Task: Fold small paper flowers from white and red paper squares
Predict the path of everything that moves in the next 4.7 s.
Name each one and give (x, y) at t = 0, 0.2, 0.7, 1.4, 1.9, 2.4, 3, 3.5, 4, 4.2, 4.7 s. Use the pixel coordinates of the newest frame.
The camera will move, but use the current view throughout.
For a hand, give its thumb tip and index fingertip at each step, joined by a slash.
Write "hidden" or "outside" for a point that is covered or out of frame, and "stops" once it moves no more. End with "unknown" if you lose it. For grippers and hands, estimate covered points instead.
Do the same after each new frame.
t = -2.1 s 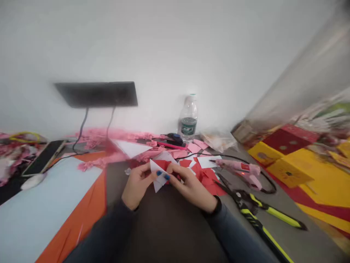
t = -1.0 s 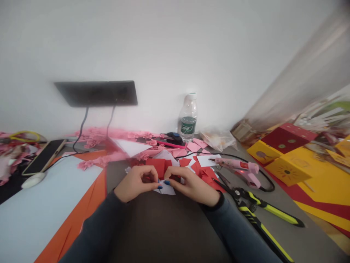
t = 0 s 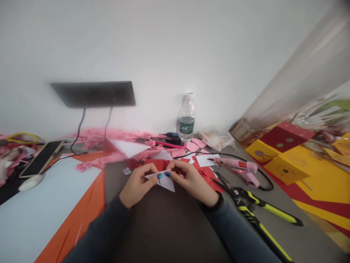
folded white paper: (164, 179) (164, 178) (163, 180) (162, 171) (162, 176) (160, 175) (156, 172) (162, 176) (165, 183) (164, 180) (163, 170)
left hand: (162, 174)/(158, 181) (161, 174)/(157, 180) (166, 180)/(165, 186) (164, 171)/(167, 167) (165, 172)/(166, 167) (162, 170)/(163, 163) (159, 167)/(158, 163) (164, 173)/(164, 177) (170, 178)/(168, 184) (167, 176)/(165, 180) (165, 174)/(165, 171)
right hand: (166, 171)/(168, 176) (166, 169)/(169, 175) (164, 170)/(167, 176) (168, 168)/(161, 162) (170, 168)/(164, 167) (166, 171)/(159, 168) (169, 169)/(163, 163) (162, 169)/(166, 173) (165, 168)/(170, 176) (169, 162)/(171, 176) (163, 170)/(166, 174)

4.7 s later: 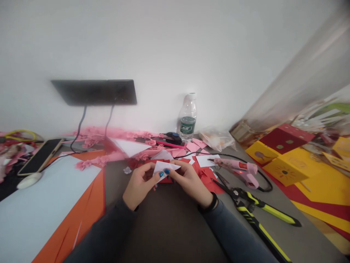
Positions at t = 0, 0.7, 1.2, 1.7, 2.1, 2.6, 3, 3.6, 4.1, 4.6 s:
left hand: (165, 174)/(165, 171) (159, 172)/(163, 166) (153, 171)/(160, 160) (154, 170)/(155, 170) (153, 174)/(161, 169) (160, 169)/(155, 173) (164, 173)/(153, 178) (163, 173)/(152, 179) (160, 173)/(152, 181) (159, 174)/(152, 180)
right hand: (164, 170)/(167, 174) (161, 176)/(163, 182) (162, 173)/(157, 167) (159, 176)/(156, 173) (162, 171)/(160, 171) (163, 170)/(161, 182) (164, 169)/(166, 181) (158, 179)/(162, 180) (161, 178)/(162, 179) (162, 174)/(165, 178)

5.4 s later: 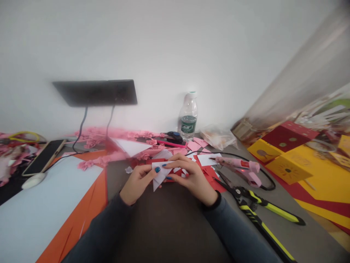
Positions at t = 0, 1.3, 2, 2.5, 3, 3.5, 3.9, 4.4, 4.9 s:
folded white paper: (160, 174) (161, 176) (162, 172) (162, 173) (160, 172) (162, 173) (163, 166) (165, 169) (164, 172)
left hand: (160, 170)/(166, 175) (164, 174)/(167, 168) (162, 173)/(165, 165) (162, 171)/(165, 165) (160, 167)/(162, 161) (160, 169)/(157, 171) (160, 173)/(159, 161) (159, 172)/(163, 170) (161, 173)/(161, 166)
right hand: (167, 175)/(163, 169) (170, 168)/(170, 170) (168, 167)/(170, 171) (167, 167)/(173, 166) (168, 164)/(169, 169) (163, 170)/(168, 175) (166, 170)/(171, 176) (167, 170)/(167, 163) (166, 171)/(166, 171)

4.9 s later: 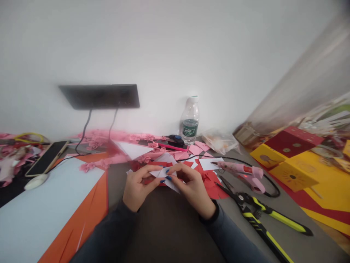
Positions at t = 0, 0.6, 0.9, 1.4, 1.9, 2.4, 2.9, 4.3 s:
left hand: (162, 177)/(163, 169) (163, 175)/(164, 168) (164, 174)/(164, 168) (164, 175)/(163, 171) (163, 171)/(162, 175) (161, 169)/(159, 168) (159, 168)/(157, 163) (166, 174)/(169, 182)
right hand: (167, 174)/(167, 175) (169, 172)/(170, 174) (170, 172)/(178, 170) (168, 172)/(174, 165) (164, 176)/(167, 179) (165, 175)/(172, 182) (166, 172)/(168, 177) (172, 173)/(169, 177)

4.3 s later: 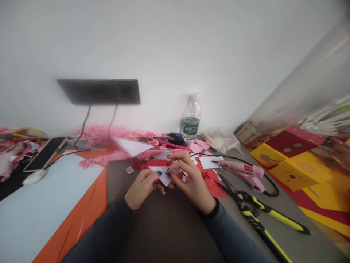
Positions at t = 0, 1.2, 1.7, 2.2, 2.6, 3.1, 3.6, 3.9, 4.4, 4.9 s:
folded white paper: (163, 175) (163, 174) (164, 171) (163, 169) (162, 169) (167, 166) (160, 171) (162, 172) (164, 175) (165, 175)
left hand: (166, 171)/(169, 180) (164, 171)/(167, 179) (165, 172)/(166, 174) (166, 171)/(164, 170) (166, 172)/(164, 173) (156, 159)/(164, 165) (162, 169)/(158, 169) (164, 171)/(164, 166) (165, 177)/(169, 170) (167, 176)/(169, 171)
right hand: (172, 171)/(170, 174) (168, 178)/(165, 179) (168, 172)/(167, 168) (170, 167)/(167, 170) (169, 170)/(169, 173) (177, 170)/(172, 174) (171, 177)/(162, 179) (170, 174)/(171, 177) (170, 168)/(174, 172) (169, 168)/(171, 169)

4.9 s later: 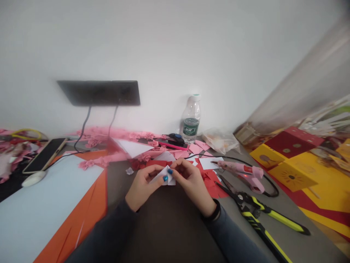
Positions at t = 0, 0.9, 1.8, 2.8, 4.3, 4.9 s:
folded white paper: (165, 176) (165, 178) (165, 178) (162, 178) (172, 177) (174, 183)
left hand: (167, 177)/(169, 172) (168, 179)/(167, 176) (168, 180)/(166, 177) (169, 183)/(161, 175) (172, 190)/(170, 167) (164, 189)/(169, 186)
right hand: (169, 169)/(171, 170) (168, 170)/(168, 175) (168, 170)/(169, 175) (166, 173)/(171, 181) (175, 165)/(176, 178) (174, 168)/(179, 183)

